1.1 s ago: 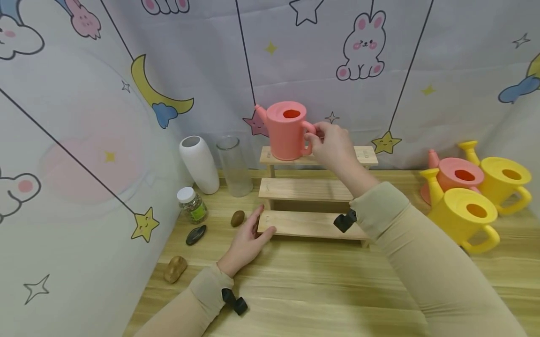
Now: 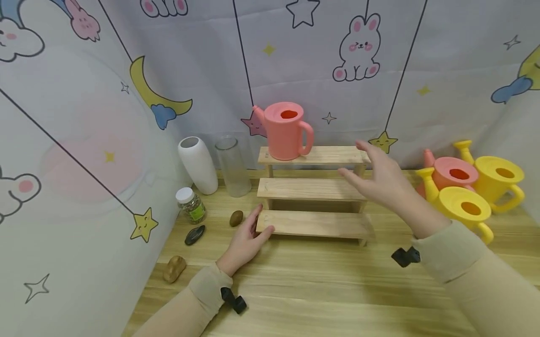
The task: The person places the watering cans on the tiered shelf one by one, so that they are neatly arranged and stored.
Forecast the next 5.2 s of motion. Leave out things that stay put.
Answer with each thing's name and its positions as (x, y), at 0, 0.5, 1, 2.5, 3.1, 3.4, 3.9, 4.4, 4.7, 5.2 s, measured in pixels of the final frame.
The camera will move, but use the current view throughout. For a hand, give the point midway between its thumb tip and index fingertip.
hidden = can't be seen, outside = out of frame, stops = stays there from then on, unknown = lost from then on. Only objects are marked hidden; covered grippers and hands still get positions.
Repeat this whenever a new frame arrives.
yellow watering can: (462, 210) (462, 210) (462, 210) (470, 194) (415, 136) (378, 128) (351, 129) stops
right hand: (346, 154) (429, 174) (481, 211) (487, 216) (440, 154) (401, 142) (370, 139) stops

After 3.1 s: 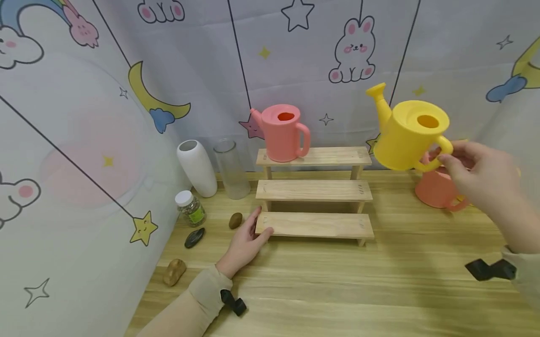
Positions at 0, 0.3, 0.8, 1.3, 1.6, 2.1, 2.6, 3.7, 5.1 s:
yellow watering can: (410, 136) (373, 128) (347, 130) stops
yellow watering can: (490, 176) (490, 176) (490, 176) (490, 176) (490, 176) (490, 176) (490, 176) (490, 176) (503, 173)
right hand: (436, 153) (396, 142) (366, 139) (363, 138) (363, 139) (363, 139) (386, 141) (514, 183) (508, 186)

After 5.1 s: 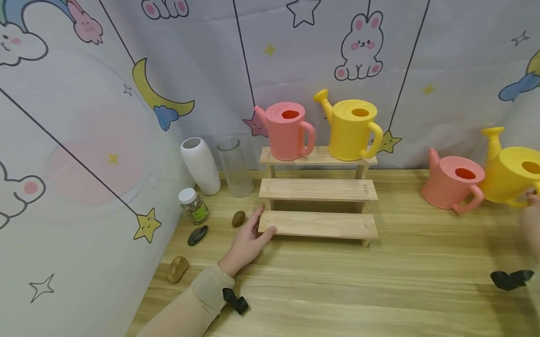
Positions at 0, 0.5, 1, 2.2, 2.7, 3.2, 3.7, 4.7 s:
yellow watering can: (515, 174) (507, 155) (490, 112) (280, 173) stops

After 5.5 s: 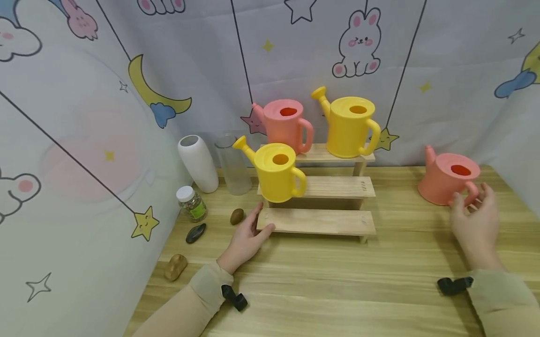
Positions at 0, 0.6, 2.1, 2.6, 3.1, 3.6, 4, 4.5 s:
pink watering can: (448, 179) (449, 180) (432, 140) (378, 162) (358, 167) (350, 169) (348, 173) (347, 175)
right hand: (467, 187) (462, 195) (442, 180) (395, 193) (375, 192) (366, 190) stops

